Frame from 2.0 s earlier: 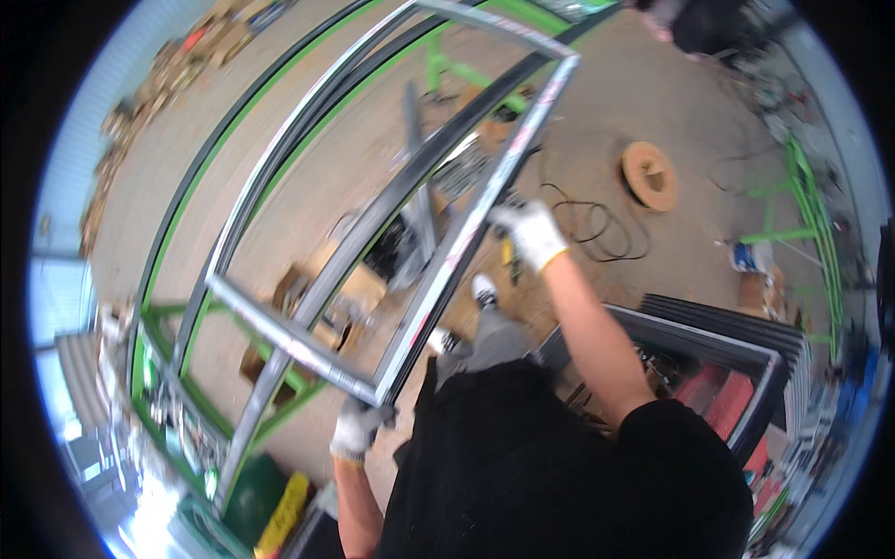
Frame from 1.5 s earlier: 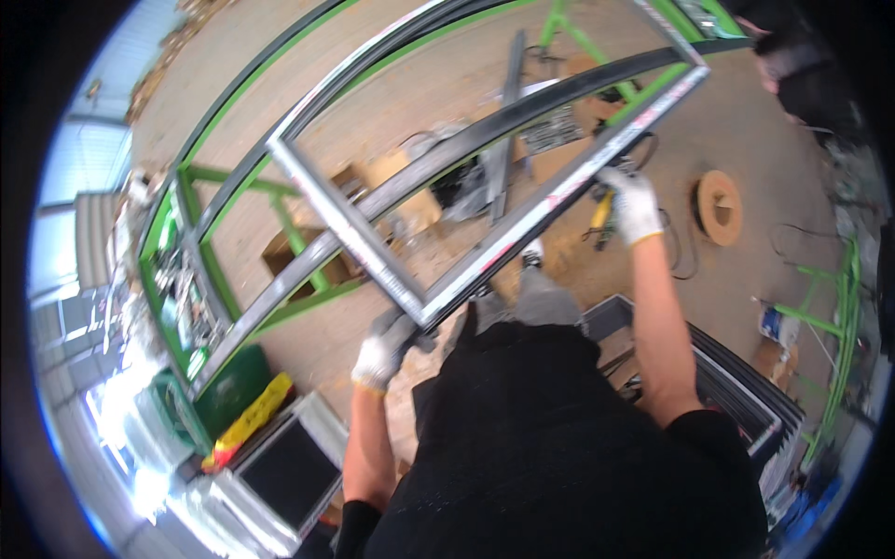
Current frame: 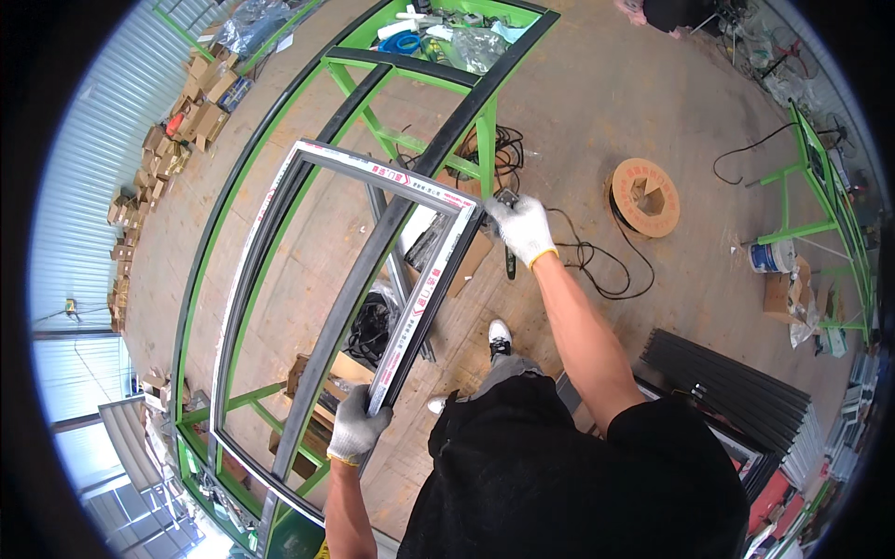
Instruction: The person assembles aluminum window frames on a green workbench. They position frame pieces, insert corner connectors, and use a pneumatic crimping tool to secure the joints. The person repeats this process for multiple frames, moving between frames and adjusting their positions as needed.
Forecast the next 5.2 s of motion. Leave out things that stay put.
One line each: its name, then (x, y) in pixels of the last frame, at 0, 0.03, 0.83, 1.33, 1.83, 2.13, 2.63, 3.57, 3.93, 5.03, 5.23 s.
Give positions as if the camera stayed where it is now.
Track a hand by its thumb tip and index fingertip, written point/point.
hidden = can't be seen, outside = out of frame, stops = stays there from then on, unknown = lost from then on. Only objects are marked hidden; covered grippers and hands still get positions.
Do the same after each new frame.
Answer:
aluminum window frame with white tape: (329, 319) (329, 318) (326, 314) (315, 320) (338, 237) (370, 204) (387, 206) (390, 209) (385, 205) (379, 212) (373, 210)
yellow-and-black cutting pliers: (509, 235) (510, 236) (500, 272) (454, 183) (538, 278) (530, 329) (545, 360) (511, 355) (484, 361) (493, 364) (502, 377)
black rubber seal strip: (431, 314) (431, 313) (429, 328) (434, 331) (468, 326) (485, 373) (467, 366) (473, 381) (451, 375) stops
left hand: (387, 410)/(375, 399) (387, 410)/(375, 399) (376, 412)/(361, 397) (366, 444)/(386, 435) (383, 338)/(401, 333) (433, 356)/(446, 354) (428, 372)/(438, 361) (455, 388)/(457, 371) (456, 392)/(451, 382) (447, 381)/(448, 377) (458, 386)/(457, 379)
right hand: (485, 203)/(491, 210) (486, 204)/(490, 212) (469, 246)/(479, 247) (447, 206)/(452, 189) (503, 275)/(516, 278) (501, 342)/(509, 325) (523, 369)/(525, 362) (535, 366)/(506, 346) (506, 361)/(472, 354) (515, 365)/(498, 360) (526, 363)/(490, 368)

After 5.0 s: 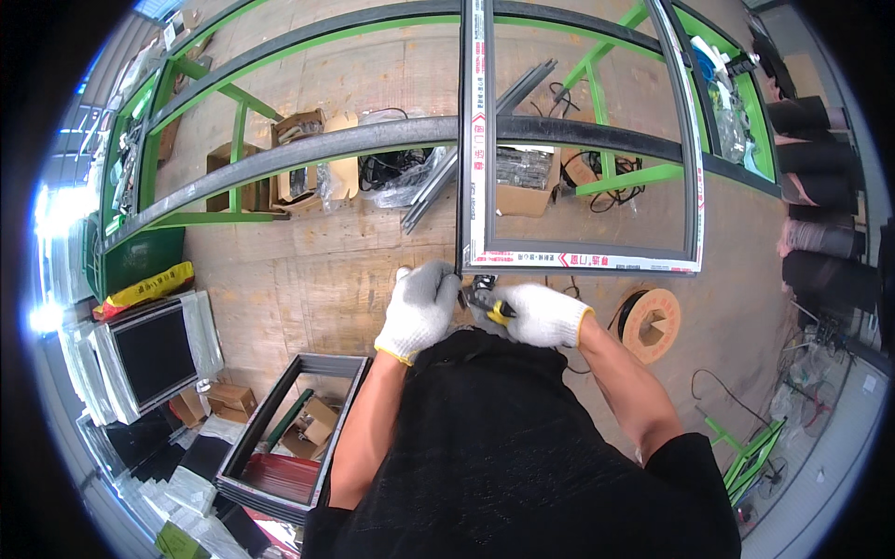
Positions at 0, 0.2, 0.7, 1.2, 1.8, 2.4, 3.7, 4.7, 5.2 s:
aluminum window frame with white tape: (580, 119) (579, 111) (547, 91) (581, 108) (568, 99) (570, 107) (568, 107) (582, 106) (587, 109)
yellow-and-black cutting pliers: (492, 307) (501, 330) (491, 221) (454, 230) (452, 225) (449, 229) (451, 231) (467, 223) (584, 296)
black rubber seal strip: (460, 279) (462, 280) (468, 276) (467, 266) (465, 258) (470, 249) (467, 246) (463, 248) (494, 276)
left hand: (451, 279)/(450, 276) (453, 293)/(454, 286) (481, 306)/(476, 300) (492, 271)/(495, 272) (485, 255)/(489, 260) (488, 251)/(487, 256) (471, 252)/(479, 247) (464, 263)/(462, 255) (466, 271)/(462, 264)
right hand: (509, 329)/(497, 309) (533, 343)/(497, 312) (479, 244)/(470, 224) (474, 223)/(451, 220) (463, 228)/(447, 218) (463, 227)/(448, 221) (466, 234)/(452, 225) (482, 235)/(454, 225) (573, 306)/(568, 288)

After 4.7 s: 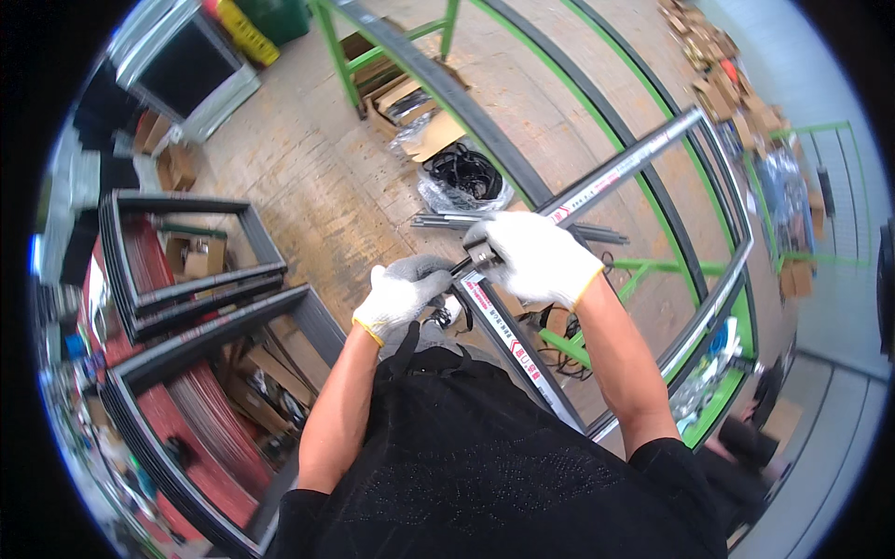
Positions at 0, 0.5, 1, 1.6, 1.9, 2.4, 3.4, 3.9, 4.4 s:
aluminum window frame with white tape: (629, 273) (624, 281) (619, 289) (610, 283) (611, 279) (611, 278) (626, 212) (643, 196) (632, 204)
yellow-and-black cutting pliers: (485, 254) (495, 386) (422, 338) (531, 450) (523, 444) (520, 432) (500, 338) (597, 262) (596, 287)
black rubber seal strip: (459, 267) (454, 308) (439, 312) (495, 359) (497, 359) (491, 347) (455, 302) (449, 276) (428, 273)
left hand: (446, 277)/(447, 273) (441, 283)/(441, 278) (439, 300)/(440, 303) (416, 234)/(410, 236) (416, 232)/(412, 234) (413, 218)/(415, 222) (457, 278)/(459, 288) (442, 222)/(448, 237) (415, 215)/(416, 231)
right hand: (484, 272)/(476, 246) (481, 384)/(490, 369) (454, 313)/(452, 309) (559, 440)/(548, 440) (559, 440)/(549, 435) (550, 427)/(542, 426) (493, 328)/(512, 329) (590, 264)/(605, 250) (597, 298)/(601, 280)

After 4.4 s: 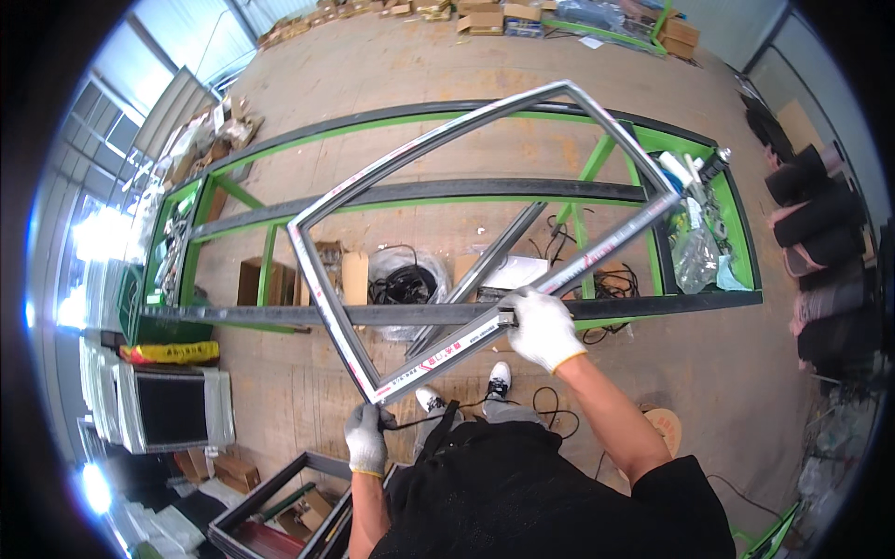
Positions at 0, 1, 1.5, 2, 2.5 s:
aluminum window frame with white tape: (468, 231) (507, 229) (495, 230) (487, 232) (483, 234)
yellow-and-black cutting pliers: (509, 320) (494, 398) (437, 386) stops
black rubber seal strip: (413, 422) (418, 394) (405, 375) stops
left hand: (369, 403)/(380, 409) (397, 382)/(405, 372) (397, 385)/(400, 374) stops
right hand: (517, 327)/(507, 309) (482, 421)/(474, 404) (449, 402)/(442, 375) stops

